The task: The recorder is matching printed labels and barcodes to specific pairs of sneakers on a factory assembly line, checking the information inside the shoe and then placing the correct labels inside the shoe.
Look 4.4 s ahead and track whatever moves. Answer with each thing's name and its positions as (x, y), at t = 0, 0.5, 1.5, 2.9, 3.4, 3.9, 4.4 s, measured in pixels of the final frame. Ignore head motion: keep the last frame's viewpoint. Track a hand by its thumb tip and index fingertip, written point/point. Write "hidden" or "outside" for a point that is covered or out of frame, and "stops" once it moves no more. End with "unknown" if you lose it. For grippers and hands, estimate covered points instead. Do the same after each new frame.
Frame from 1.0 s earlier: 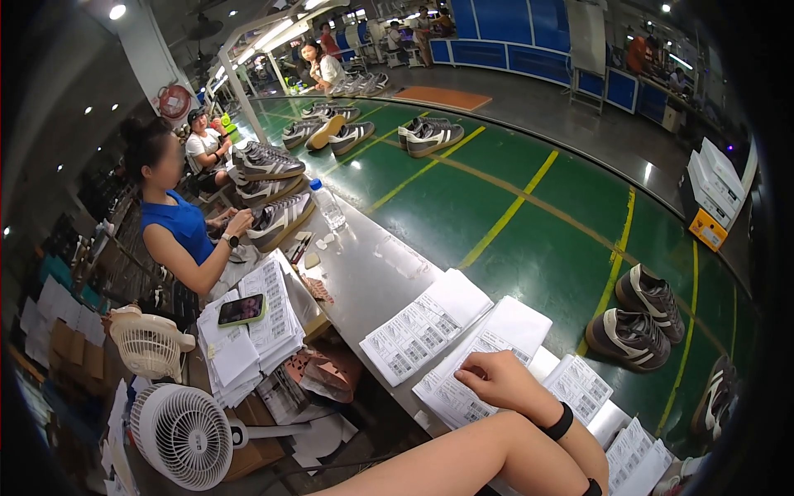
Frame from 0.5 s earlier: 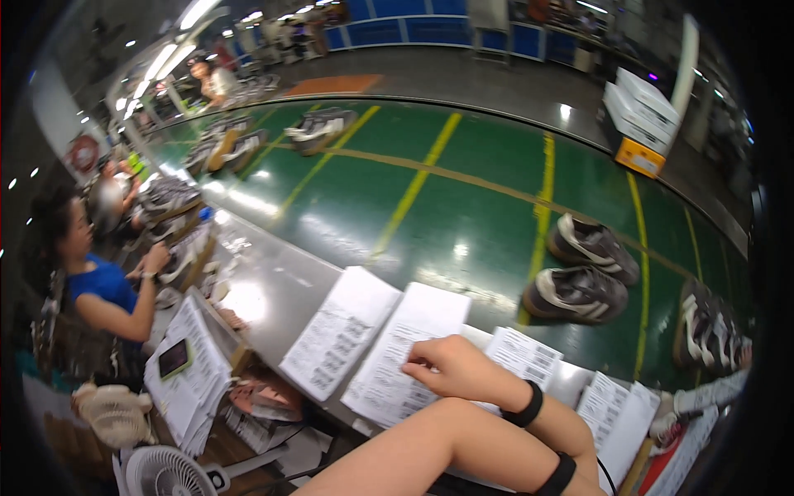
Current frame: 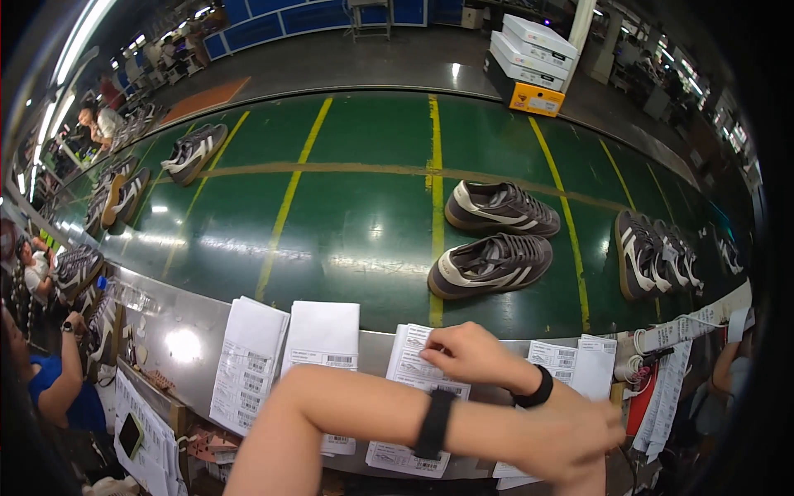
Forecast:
gray sneaker with white stripes: (502, 208) (512, 208) (481, 210) (481, 210) (481, 210) (481, 210) (521, 209)
gray sneaker with white stripes: (490, 265) (490, 265) (497, 315) (554, 276) stops
left hand: (576, 457)/(591, 441) (456, 214)/(464, 199) (499, 381)/(483, 362) (437, 472)/(439, 443) (467, 486)/(451, 429) (453, 473)/(450, 448) (473, 226)/(482, 202)
right hand: (427, 357)/(437, 355) (532, 295)/(537, 293) (511, 305)/(524, 288) (464, 395)/(467, 356) (517, 456)/(468, 382) (546, 486)/(477, 407) (521, 457)/(537, 406)

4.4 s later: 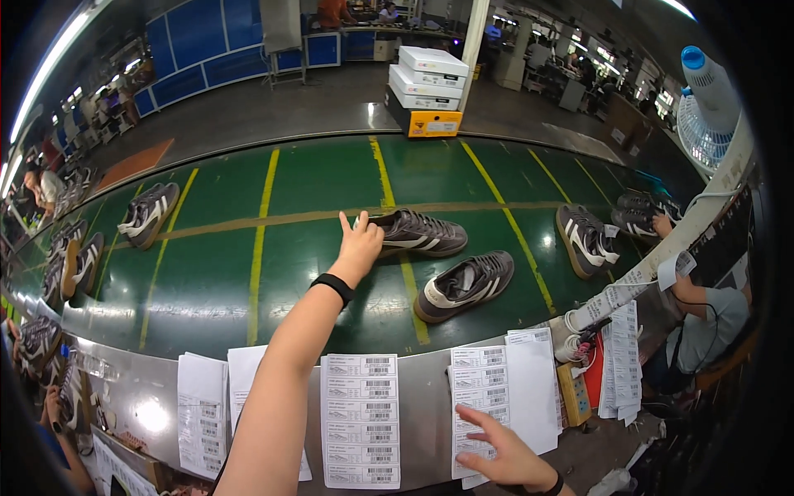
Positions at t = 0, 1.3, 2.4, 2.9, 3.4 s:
gray sneaker with white stripes: (416, 233) (409, 243) (416, 303) (421, 282) (472, 294)
gray sneaker with white stripes: (465, 285) (434, 341) (478, 263) stops
left hand: (377, 258)/(381, 234) (431, 420)/(415, 407) (413, 405)/(407, 390) (407, 360)/(414, 347) (423, 353)/(436, 329)
right hand: (461, 453)/(464, 405) (438, 315)/(435, 318) (429, 311)/(427, 297) (465, 302)/(470, 275) (526, 358)/(534, 341)

